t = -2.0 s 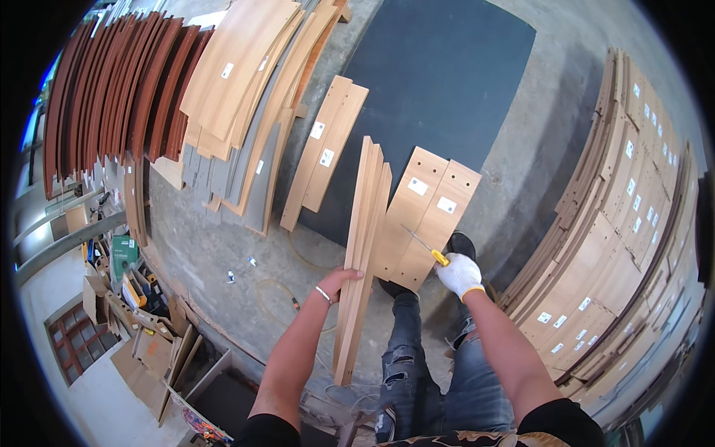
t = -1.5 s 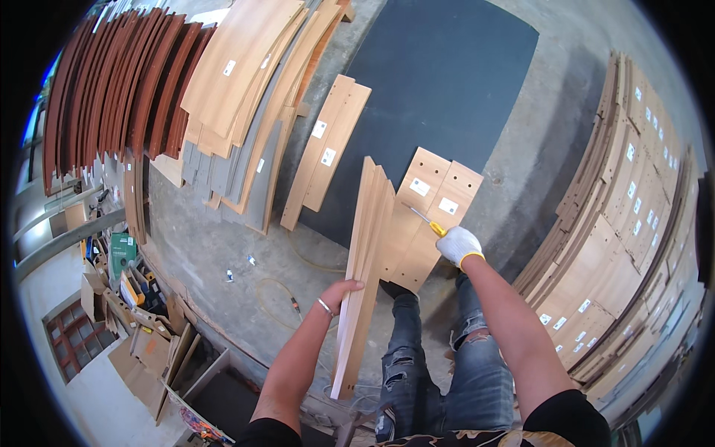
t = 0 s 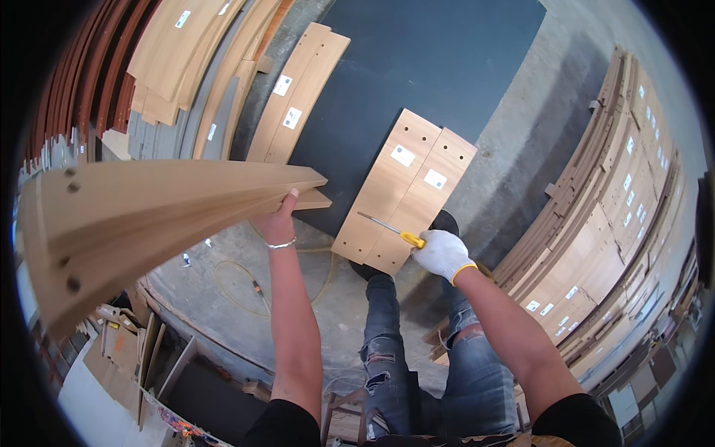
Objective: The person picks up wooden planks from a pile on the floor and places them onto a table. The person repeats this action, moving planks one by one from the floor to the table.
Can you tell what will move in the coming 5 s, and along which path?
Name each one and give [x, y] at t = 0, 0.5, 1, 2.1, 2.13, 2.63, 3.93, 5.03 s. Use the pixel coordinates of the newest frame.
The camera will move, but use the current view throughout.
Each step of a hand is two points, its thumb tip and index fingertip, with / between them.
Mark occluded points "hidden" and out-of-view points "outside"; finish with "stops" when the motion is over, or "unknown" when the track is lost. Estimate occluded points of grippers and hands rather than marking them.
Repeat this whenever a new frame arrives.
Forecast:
bundle of long wooden planks: [201, 207] [262, 161] [86, 273] outside outside outside outside outside
yellow-handled screwdriver: [404, 236] [394, 276] [385, 278] [390, 408] [373, 409] [261, 438] [354, 423] [381, 425]
left hand: [298, 194]/[267, 176] [317, 221]/[295, 194] [213, 315]/[184, 272] outside/[246, 444] outside/[249, 442] [361, 440]/[343, 427] [382, 446]/outside [337, 446]/[339, 443]
right hand: [417, 249]/[425, 248] [419, 277]/[424, 276] [411, 299]/[416, 290] [395, 411]/[396, 396] [389, 416]/[390, 401] [282, 445]/[290, 439] [367, 426]/[369, 422] [393, 431]/[393, 423]

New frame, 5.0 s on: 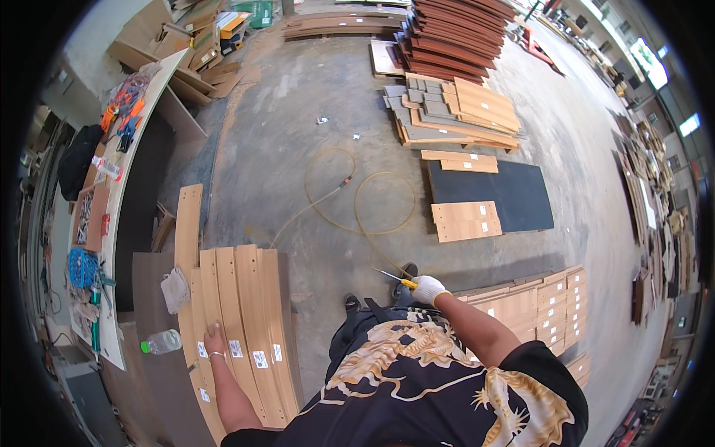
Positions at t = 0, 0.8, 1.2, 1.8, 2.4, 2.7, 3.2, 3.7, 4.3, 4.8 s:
pair of narrow wooden planks: [464, 161] [464, 161] [464, 161] [464, 161] [464, 161] [464, 161] [467, 166] [462, 187] [466, 186] [468, 189]
yellow-handled screwdriver: [403, 282] [403, 287] [400, 290] [423, 258] [458, 236] [458, 241] [429, 234] [437, 233] [431, 231] [428, 232]
left hand: [217, 323]/[209, 329] [270, 292]/[249, 271] [250, 258]/[246, 245] [323, 246]/[319, 242] [427, 198]/[422, 201] [428, 188]/[425, 187] [450, 178]/[448, 158] [441, 201]/[437, 183] [443, 191]/[442, 188] [450, 204]/[449, 186]
right hand: [412, 291]/[412, 288] [414, 294]/[412, 291] [413, 299]/[414, 298] [437, 269]/[433, 269] [466, 245]/[465, 245] [458, 241]/[456, 244] [431, 233]/[430, 240] [440, 233]/[439, 237] [433, 231]/[433, 237] [432, 234]/[431, 239]

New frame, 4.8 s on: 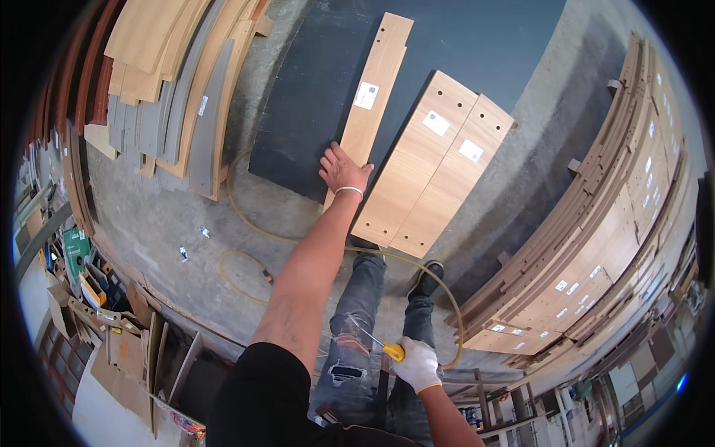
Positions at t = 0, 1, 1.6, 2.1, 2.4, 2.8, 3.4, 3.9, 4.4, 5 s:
pair of narrow wooden planks: [362, 117] [331, 196] [288, 207] [271, 87] [267, 55] [177, 179] [200, 221] [294, 247] [176, 231] [224, 232]
yellow-handled screwdriver: [389, 349] [404, 317] [437, 256] [509, 223] [464, 242] [423, 275] [424, 271] [418, 283] [422, 296] [416, 298]
left hand: [370, 166]/[332, 143] [332, 235]/[327, 230] [304, 221]/[298, 226] [302, 209]/[266, 160] [326, 146]/[284, 104] [287, 146]/[249, 114] [298, 175]/[270, 143] [293, 206]/[255, 177] [286, 180]/[254, 153] [263, 235]/[234, 228]
right hand: [395, 355]/[401, 346] [410, 330]/[416, 322] [438, 281]/[440, 280] [490, 242]/[484, 245] [454, 265]/[456, 264] [424, 294]/[428, 289] [425, 290]/[431, 283] [419, 295]/[426, 286] [422, 311]/[430, 305] [418, 312]/[426, 304]

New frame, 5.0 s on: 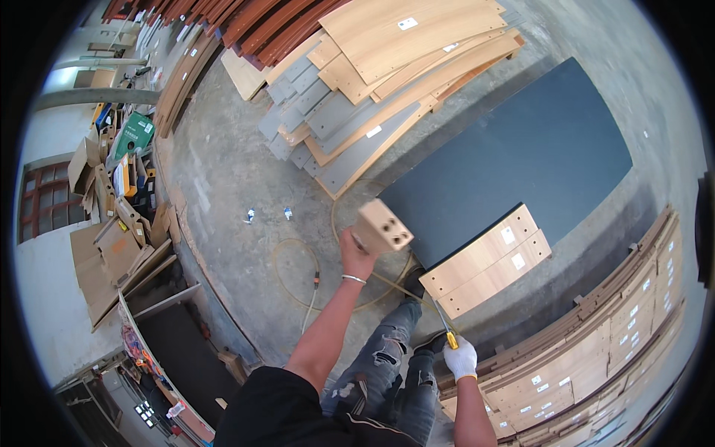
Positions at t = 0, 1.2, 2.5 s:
pair of narrow wooden planks: [380, 229] [416, 274] [325, 407]
yellow-handled screwdriver: [449, 335] [425, 357] [402, 424]
left hand: [379, 246]/[360, 229] [396, 314]/[400, 282] [356, 427]/[333, 417]
right hand: [448, 344]/[453, 342] [431, 368]/[437, 362] [409, 430]/[409, 422]

